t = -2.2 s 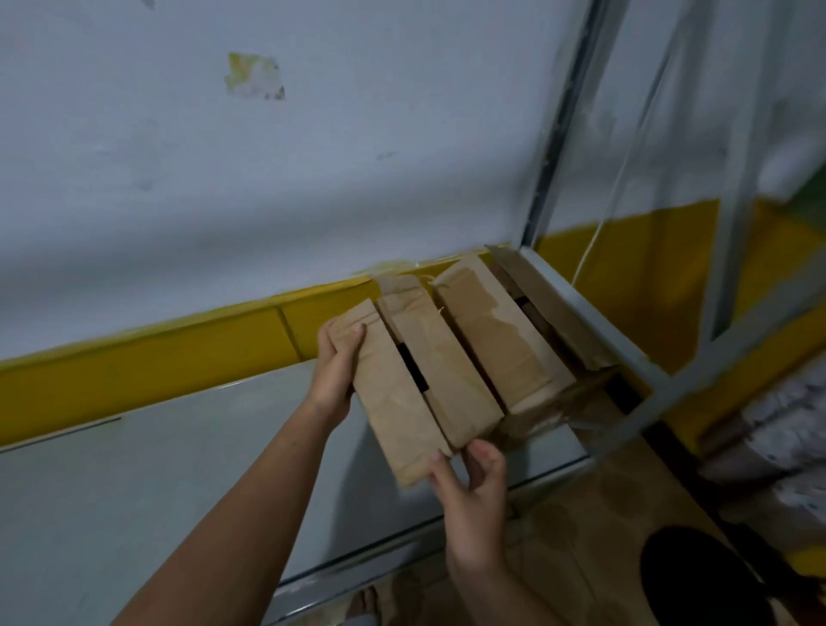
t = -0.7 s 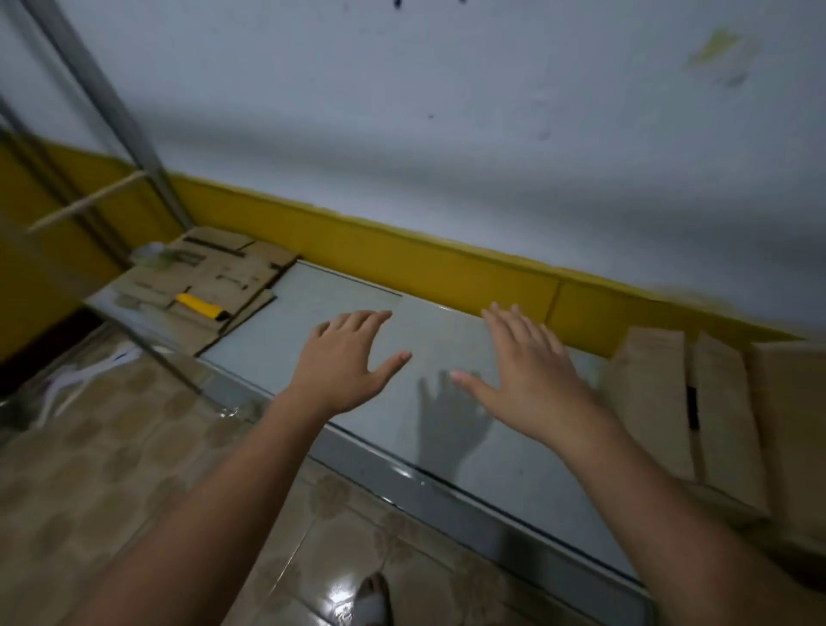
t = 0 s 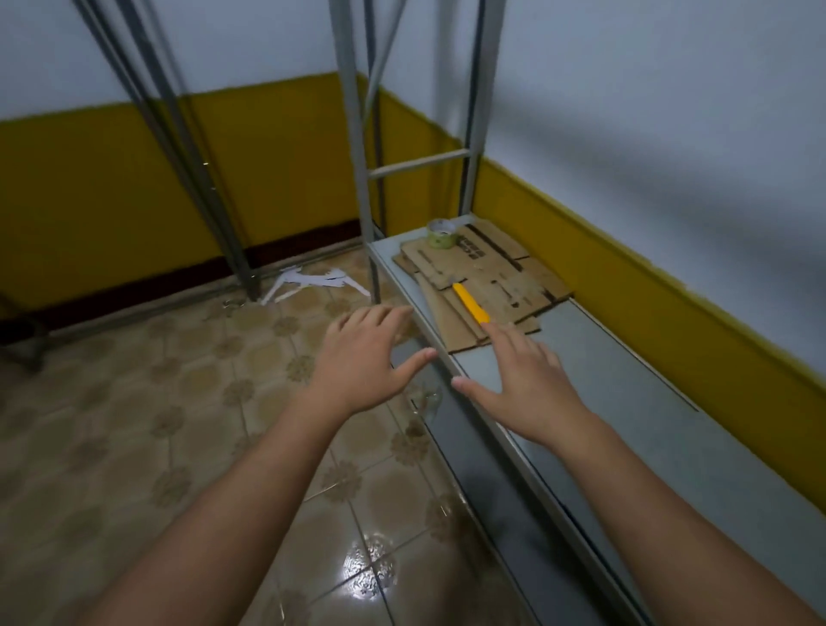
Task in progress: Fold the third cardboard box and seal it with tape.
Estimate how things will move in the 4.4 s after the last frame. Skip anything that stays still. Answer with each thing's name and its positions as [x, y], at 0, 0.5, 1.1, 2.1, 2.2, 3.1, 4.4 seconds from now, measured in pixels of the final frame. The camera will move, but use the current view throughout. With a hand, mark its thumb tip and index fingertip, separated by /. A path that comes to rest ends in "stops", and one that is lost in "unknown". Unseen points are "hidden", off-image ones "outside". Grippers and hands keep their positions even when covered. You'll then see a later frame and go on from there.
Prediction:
printed cardboard box with white label: [484, 274] [484, 274] [484, 274] [484, 274] [484, 274] [478, 278] [477, 224]
roll of clear tape: [443, 234] [443, 234] [437, 209] [425, 179] [423, 178] [406, 107] [406, 107]
yellow utility knife: [471, 305] [471, 305] [471, 305] [509, 310] [505, 305] [477, 234] [477, 234]
left hand: [431, 342]/[410, 302] [382, 228]/[366, 212] [438, 222]/[445, 206] [427, 226]/[430, 228] [425, 232]/[425, 234] [445, 236]/[443, 233] [447, 181]/[459, 188]
right hand: [451, 370]/[482, 312] [386, 246]/[405, 215] [449, 220]/[473, 216] [518, 335]/[527, 350] [517, 338]/[524, 347] [507, 296]/[515, 304] [515, 231]/[517, 224]

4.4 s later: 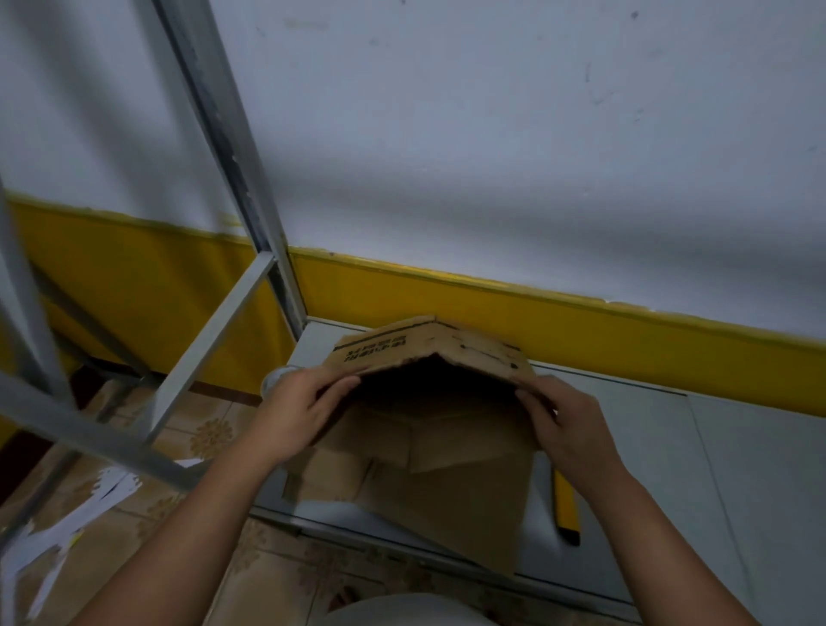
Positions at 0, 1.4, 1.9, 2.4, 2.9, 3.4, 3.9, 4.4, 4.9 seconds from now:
printed cardboard box with white label: [429, 390] [414, 355] [420, 341] [428, 343] [416, 345] [415, 356] [414, 361] [404, 356] [404, 343]
left hand: [353, 372]/[367, 361] [325, 310]/[258, 238] [352, 308]/[366, 285] [370, 333]/[386, 303] [363, 337]/[364, 307] [358, 338]/[341, 293] [358, 341]/[345, 259] [340, 311]/[361, 292] [325, 292]/[361, 290]
right hand: [523, 390]/[511, 374] [523, 331]/[512, 340] [497, 321]/[501, 286] [485, 341]/[499, 293] [469, 354]/[487, 301] [468, 366]/[492, 315] [468, 371]/[482, 288] [475, 462]/[471, 320] [466, 374]/[478, 316]

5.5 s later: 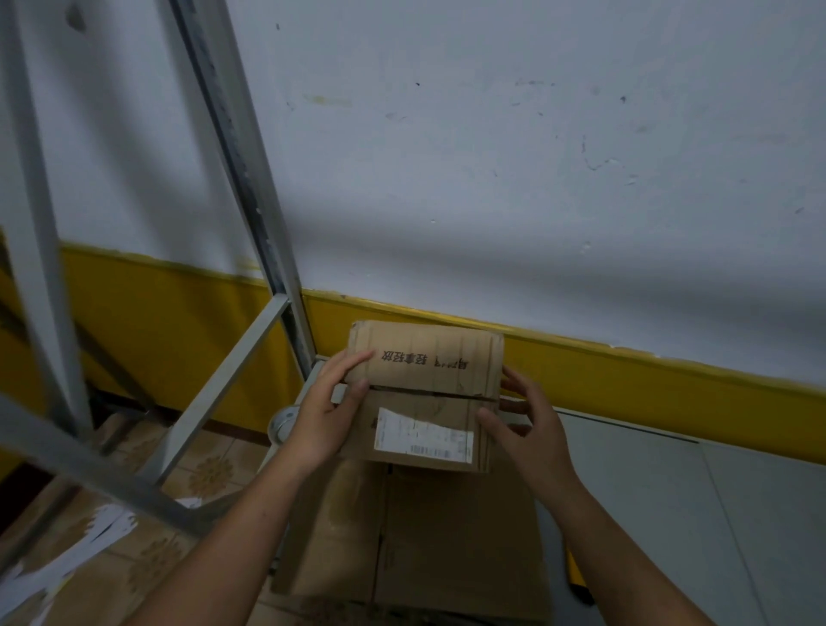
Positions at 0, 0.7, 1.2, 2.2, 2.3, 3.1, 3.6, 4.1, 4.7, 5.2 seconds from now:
printed cardboard box with white label: [423, 396] [420, 407] [431, 372] [434, 407] [432, 408] [451, 406] [461, 408] [460, 406] [470, 412] [470, 412]
roll of clear tape: [285, 426] [285, 426] [285, 426] [285, 426] [285, 426] [285, 426] [304, 427] [295, 433] [311, 303] [505, 210]
left hand: [367, 377]/[371, 346] [363, 388]/[364, 370] [367, 346]/[369, 330] [379, 353]/[380, 337] [378, 350]/[381, 337] [366, 349]/[367, 328] [322, 450]/[301, 425] [301, 448]/[298, 448] [310, 337]/[321, 330] [421, 323]/[439, 316]
right hand: [478, 413]/[504, 365] [484, 412]/[498, 384] [497, 367]/[506, 355] [496, 369]/[507, 356] [498, 369]/[507, 354] [522, 356]/[531, 344] [569, 364]/[540, 370] [559, 375]/[526, 378] [539, 330]/[536, 314] [436, 324]/[464, 243]

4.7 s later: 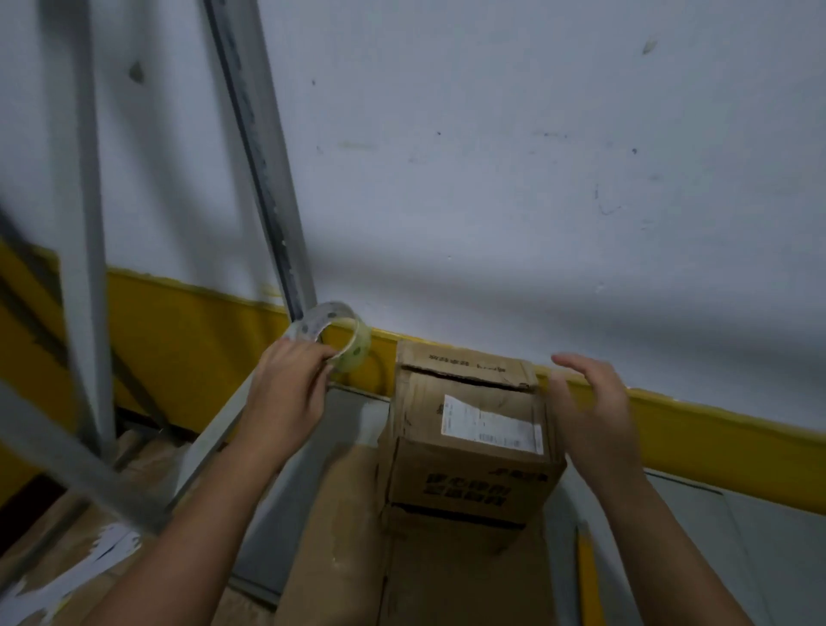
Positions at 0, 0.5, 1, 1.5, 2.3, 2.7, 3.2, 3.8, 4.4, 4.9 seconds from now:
roll of clear tape: [332, 338] [460, 311] [470, 354] [476, 374] [463, 393] [471, 406] [417, 407] [361, 386] [370, 392] [380, 393]
left hand: [326, 364]/[337, 358] [435, 357]/[453, 351] [432, 383]/[448, 381] [481, 412]/[469, 414] [480, 377]/[445, 415] [480, 395]/[464, 425] [435, 381]/[382, 421] [400, 357]/[362, 367] [413, 367]/[388, 370] [417, 373]/[439, 372]
right hand: [552, 368]/[550, 352] [450, 359]/[479, 281] [506, 340]/[502, 318] [495, 343]/[485, 334] [499, 360]/[496, 342] [510, 351]/[504, 354] [573, 332]/[567, 332] [568, 353]/[559, 355] [554, 372]/[551, 385] [565, 384]/[560, 392]

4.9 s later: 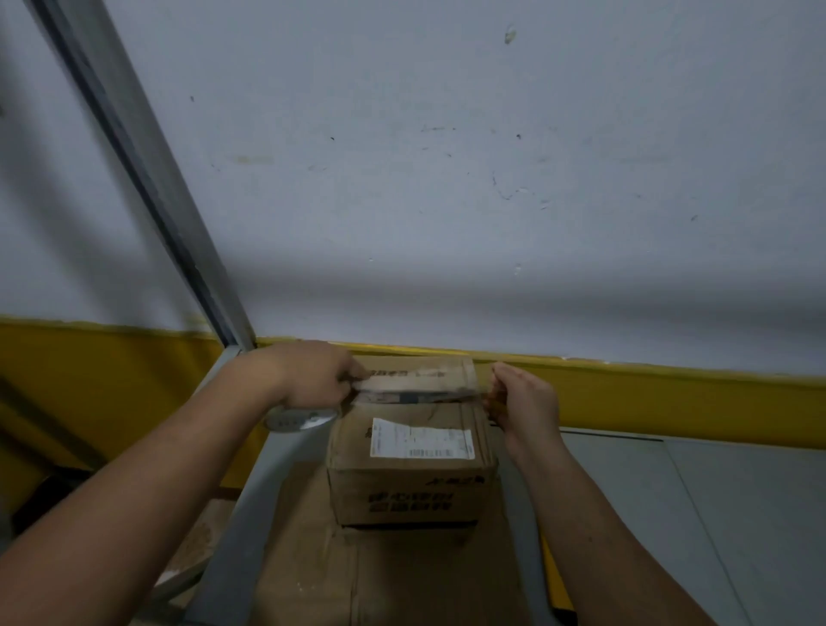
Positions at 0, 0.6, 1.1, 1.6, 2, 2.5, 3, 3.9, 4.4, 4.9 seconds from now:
printed cardboard box with white label: [410, 448] [404, 445] [405, 445] [406, 446] [399, 446] [397, 451] [386, 449] [376, 452] [393, 453] [416, 447]
roll of clear tape: [302, 412] [293, 405] [298, 410] [307, 405] [300, 406] [305, 405] [298, 397] [263, 425] [310, 463] [352, 523]
left hand: [347, 383]/[373, 378] [357, 391]/[360, 401] [354, 391]/[363, 399] [361, 389]/[372, 387] [351, 389]/[368, 382] [361, 382]/[371, 372] [310, 356]/[284, 389] [314, 403]/[265, 406] [344, 424]/[333, 434] [372, 476]/[373, 481]
right hand: [495, 369]/[490, 378] [487, 388]/[483, 393] [480, 397]/[479, 399] [479, 389]/[470, 402] [466, 419]/[462, 435] [390, 409]/[416, 360] [382, 423]/[413, 360] [394, 426]/[422, 364] [422, 427]/[423, 364] [460, 435]/[460, 390]

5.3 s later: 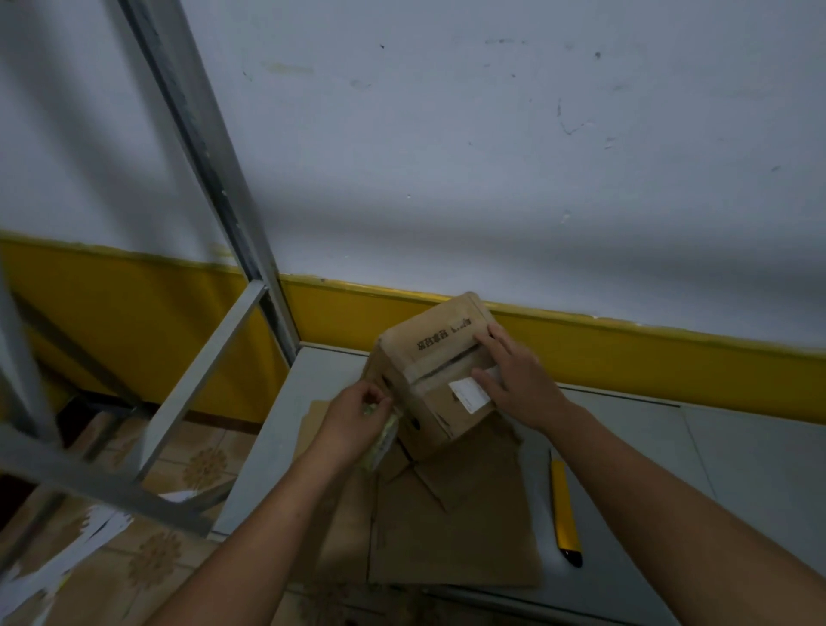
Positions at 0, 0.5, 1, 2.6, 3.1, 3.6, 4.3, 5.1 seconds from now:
printed cardboard box with white label: [441, 381] [420, 381] [428, 378] [427, 369] [425, 367] [425, 367] [421, 372] [420, 375]
roll of clear tape: [382, 441] [355, 443] [350, 446] [332, 459] [328, 457] [322, 456] [314, 455] [316, 434]
yellow utility knife: [563, 506] [563, 506] [563, 506] [372, 422] [355, 414] [369, 418] [415, 494] [447, 500]
left hand: [390, 396]/[389, 402] [367, 400]/[356, 388] [367, 402]/[360, 342] [364, 408]/[351, 347] [357, 408]/[350, 346] [354, 409]/[351, 345] [356, 420]/[350, 344] [351, 450]/[352, 394]
right hand: [475, 370]/[478, 335] [441, 376]/[448, 333] [472, 376]/[482, 342] [392, 442]/[393, 448] [392, 436]/[392, 442] [395, 454]/[399, 444] [432, 511]/[425, 490] [473, 525]/[455, 493]

